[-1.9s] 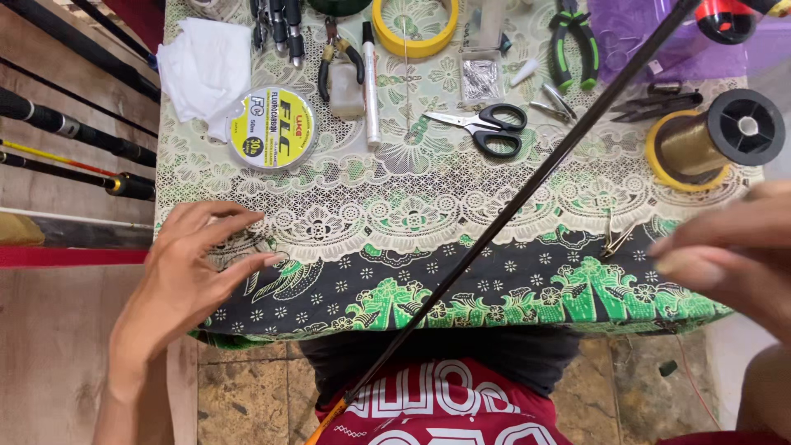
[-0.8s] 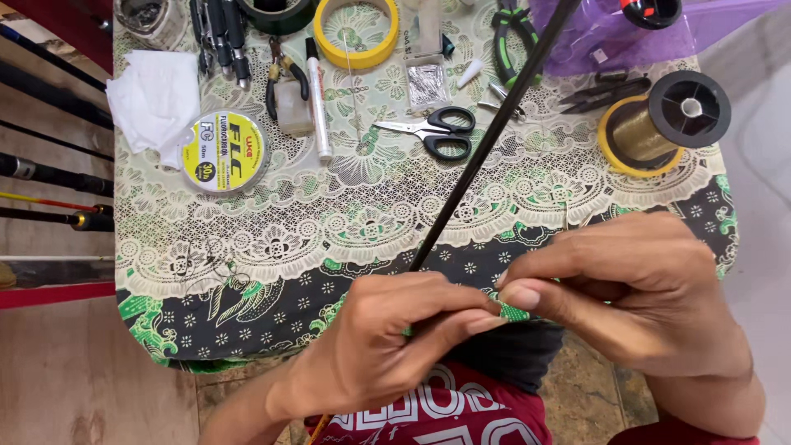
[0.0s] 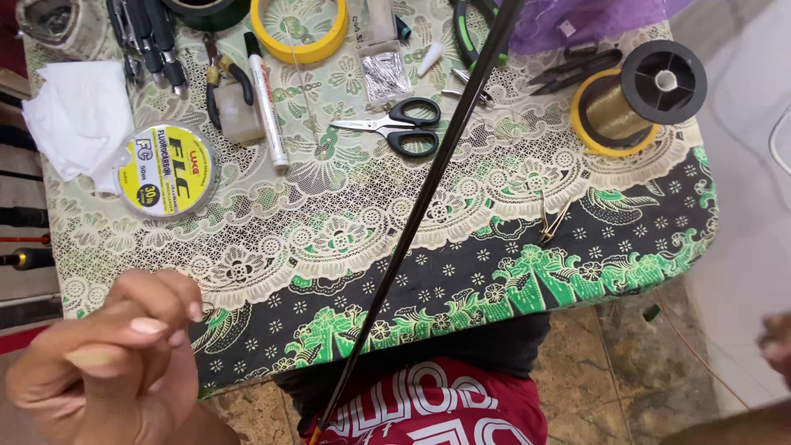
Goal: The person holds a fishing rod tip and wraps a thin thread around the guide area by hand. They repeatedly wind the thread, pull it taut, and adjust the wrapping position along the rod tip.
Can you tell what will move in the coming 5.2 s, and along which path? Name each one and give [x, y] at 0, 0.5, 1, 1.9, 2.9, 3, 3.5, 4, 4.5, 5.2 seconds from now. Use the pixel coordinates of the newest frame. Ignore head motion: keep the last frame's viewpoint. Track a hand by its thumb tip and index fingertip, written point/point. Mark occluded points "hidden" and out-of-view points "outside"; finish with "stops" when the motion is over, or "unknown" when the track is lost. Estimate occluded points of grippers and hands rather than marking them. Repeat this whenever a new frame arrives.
black fishing rod: [418, 213] [418, 213] [418, 213] [418, 213] [418, 213] [418, 213] [431, 212] [439, 217] [438, 219] [449, 216]
thin clear thread: hidden hidden hidden [420, 315] [402, 316] [395, 308] [476, 162] [434, 97] [423, 94] [463, 62]
left hand: [114, 368]/[159, 336] [201, 360]/[235, 337] [488, 382]/[490, 358] [356, 328]/[357, 313] [359, 330]/[361, 316] [330, 330]/[333, 316] [328, 397]/[330, 389] [340, 428]/[323, 387] [336, 425]/[332, 413] [334, 421]/[340, 410]

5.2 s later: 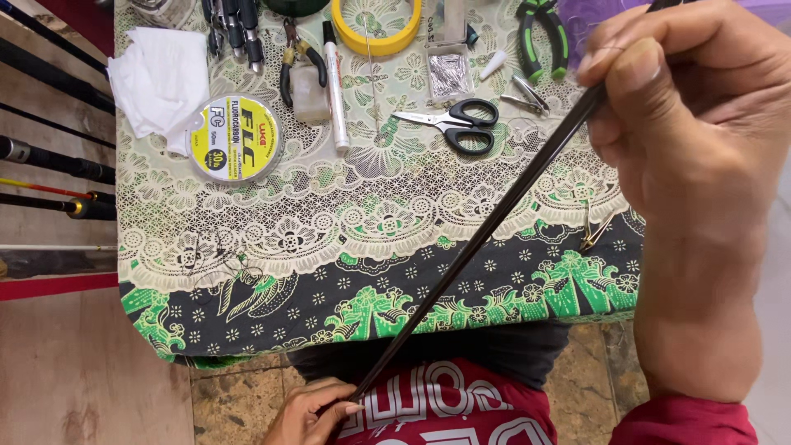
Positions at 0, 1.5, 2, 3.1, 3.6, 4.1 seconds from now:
black fishing rod: [498, 214] [497, 212] [510, 209] [423, 301] [396, 277] [417, 245]
thin clear thread: [593, 52] hidden hidden [389, 331] [422, 307] [455, 246]
left hand: [358, 403]/[362, 393] [349, 424]/[348, 407] [348, 418]/[354, 408] [330, 355]/[337, 328] [407, 268]/[417, 258] [434, 254]/[426, 220]
right hand: [624, 44]/[611, 62] outside/[710, 13] outside/[736, 10] [410, 337]/[404, 331] [443, 307]/[434, 308] [467, 259]/[469, 252]

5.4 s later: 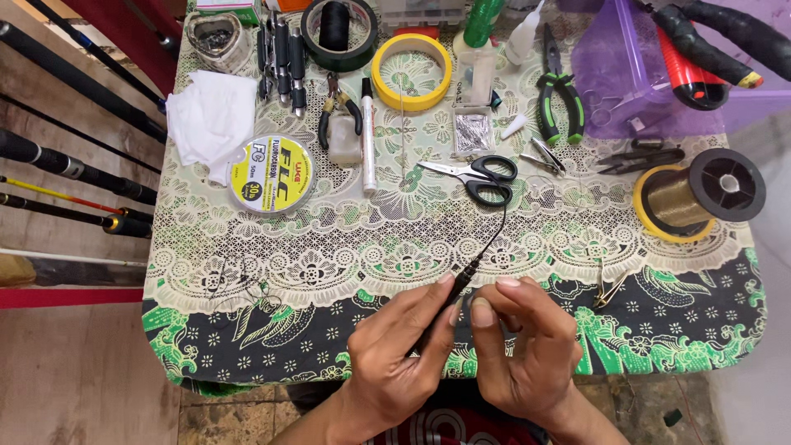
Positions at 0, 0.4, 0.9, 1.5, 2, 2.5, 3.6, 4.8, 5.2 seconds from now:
black fishing rod: [445, 303] [452, 297] [451, 304] [453, 299] [457, 299] [461, 288] [467, 288] [469, 304] [470, 309]
thin clear thread: [470, 294] [473, 306] [479, 291] [467, 278] [466, 279] [481, 291] [481, 292] [485, 299] [485, 302]
left hand: [452, 311]/[446, 278] [445, 297]/[468, 283] [453, 282]/[461, 303] [438, 285]/[461, 277] [453, 290]/[456, 283] [450, 290]/[453, 284] [460, 289]/[463, 281] [463, 294]/[465, 291] [465, 293]/[464, 294]
right hand: [482, 310]/[509, 290] [492, 318]/[529, 270] [491, 303]/[480, 276] [473, 288]/[473, 275] [473, 289]/[479, 284] [497, 293]/[492, 301] [495, 298]/[491, 301] [490, 300]/[491, 298] [488, 304]/[493, 301]

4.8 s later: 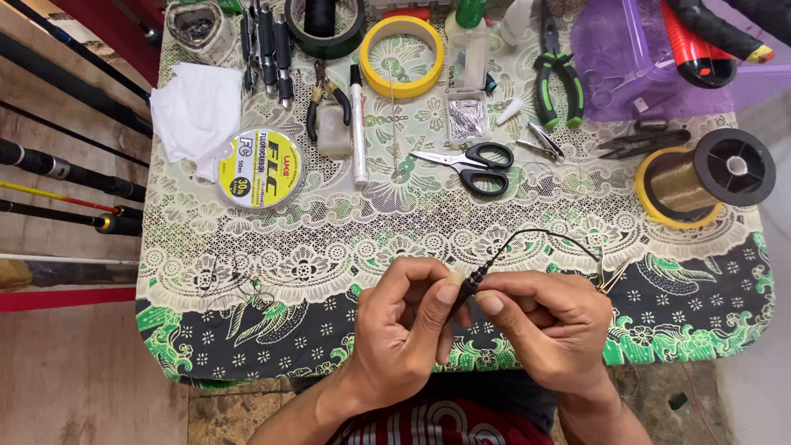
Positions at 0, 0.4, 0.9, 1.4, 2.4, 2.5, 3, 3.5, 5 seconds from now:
black fishing rod: [459, 300] [460, 305] [456, 295] [454, 296] [451, 288] [448, 288] [446, 295] [454, 296] [460, 295]
thin clear thread: [475, 294] [475, 298] [471, 288] [484, 288] [497, 291] [497, 291] [496, 290] [498, 293] [501, 295]
left hand: [450, 291]/[453, 287] [452, 289]/[452, 290] [456, 309]/[446, 289] [459, 305]/[455, 281] [449, 304]/[458, 270] [451, 303]/[456, 269] [463, 307]/[460, 276] [457, 309]/[475, 289] [457, 311]/[473, 289]
right hand: [481, 295]/[483, 292] [479, 299]/[485, 296] [476, 287]/[482, 285] [496, 295]/[494, 293] [534, 300]/[534, 306] stops

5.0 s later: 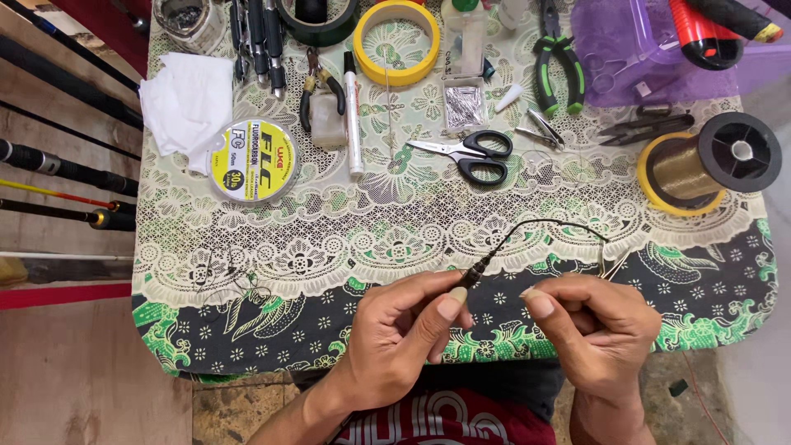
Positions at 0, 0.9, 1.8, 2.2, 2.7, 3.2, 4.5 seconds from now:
left hand: [453, 304]/[470, 281] [464, 304]/[464, 285] [459, 299]/[459, 270] [457, 303]/[469, 276] [467, 315]/[470, 286] [455, 308]/[471, 285] [475, 317]/[460, 293]

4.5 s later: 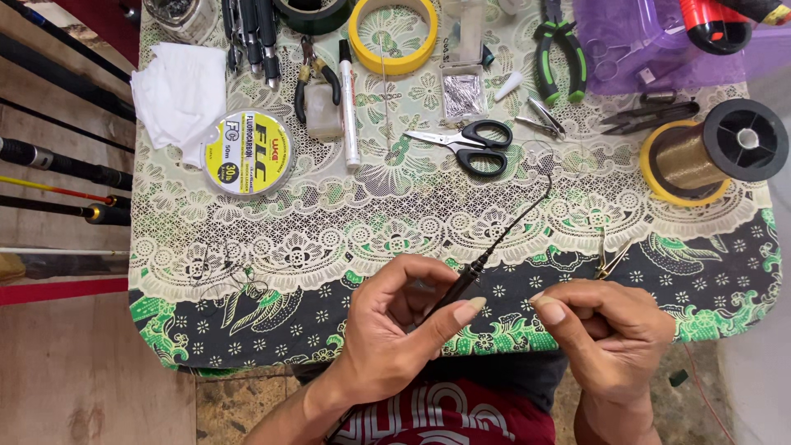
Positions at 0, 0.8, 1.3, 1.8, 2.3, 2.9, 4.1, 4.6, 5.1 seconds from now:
black fishing rod: [452, 293] [453, 292] [457, 293] [466, 296] [458, 291] [460, 292] [437, 286] [430, 282] [422, 269]
brass safety pin: [614, 260] [614, 260] [614, 260] [614, 260] [614, 260] [614, 260] [614, 260] [620, 259] [630, 242]
left hand: [473, 311]/[457, 287] [464, 313]/[459, 289] [471, 313]/[463, 286] [458, 307]/[473, 292] [454, 304]/[460, 300] [459, 308]/[462, 294] [474, 290]/[475, 280] [464, 284]/[465, 277] [455, 273]/[457, 267]
right hand: [544, 299]/[544, 303] [549, 298]/[549, 301] [544, 300]/[543, 304] [539, 300]/[538, 303] [547, 298]/[547, 301] [542, 298]/[541, 302] [586, 279]/[589, 249] [592, 252]/[617, 258] [621, 243]/[621, 259]

